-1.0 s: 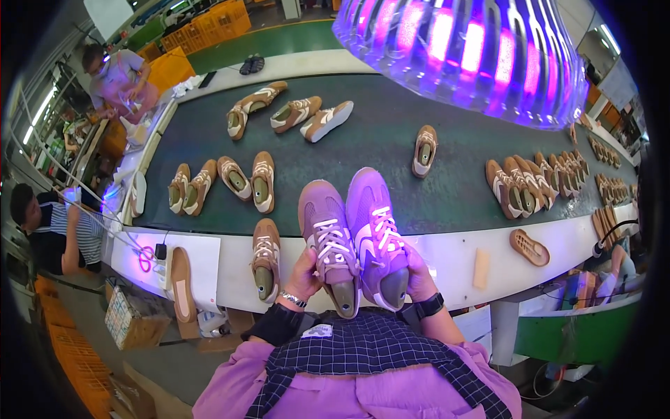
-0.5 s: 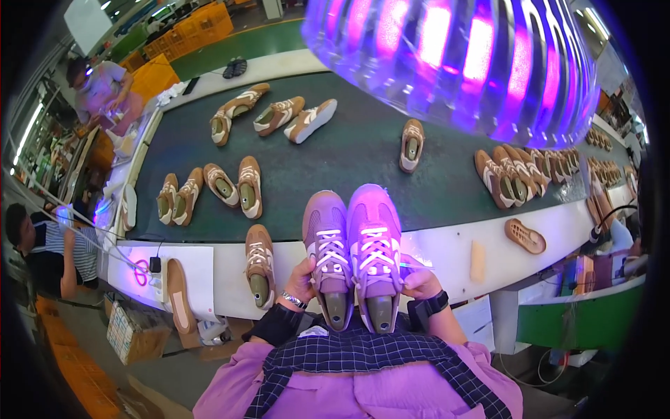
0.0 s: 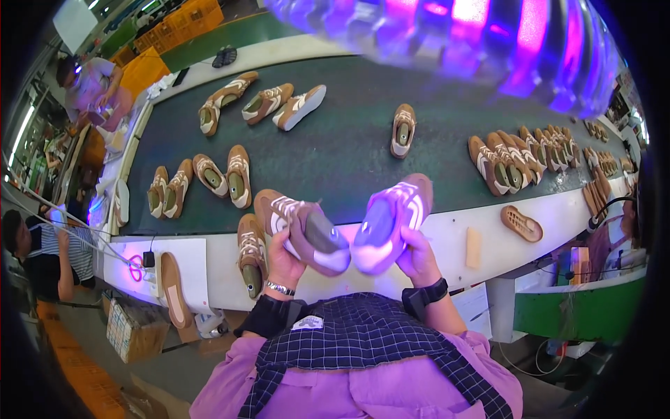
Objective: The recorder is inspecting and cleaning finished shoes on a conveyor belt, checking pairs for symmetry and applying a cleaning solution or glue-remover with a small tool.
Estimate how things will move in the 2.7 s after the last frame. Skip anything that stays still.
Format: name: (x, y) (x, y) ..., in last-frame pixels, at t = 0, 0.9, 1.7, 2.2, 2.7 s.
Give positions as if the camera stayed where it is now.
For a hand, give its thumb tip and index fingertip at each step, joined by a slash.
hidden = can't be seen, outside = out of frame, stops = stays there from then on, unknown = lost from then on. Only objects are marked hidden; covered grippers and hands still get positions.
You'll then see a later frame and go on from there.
brown sneaker with white laces: (304, 233) (306, 227) (305, 228) (312, 235) (337, 239)
brown sneaker with white laces: (390, 224) (390, 219) (391, 221) (386, 227) (400, 238)
left hand: (285, 229)/(301, 212) (283, 228)/(296, 219) (284, 230)/(295, 221) (293, 232)/(307, 225) (315, 236)/(339, 229)
right hand: (404, 230)/(390, 212) (399, 220)/(389, 214) (397, 224)/(389, 224) (400, 226)/(389, 219) (379, 263)/(394, 220)

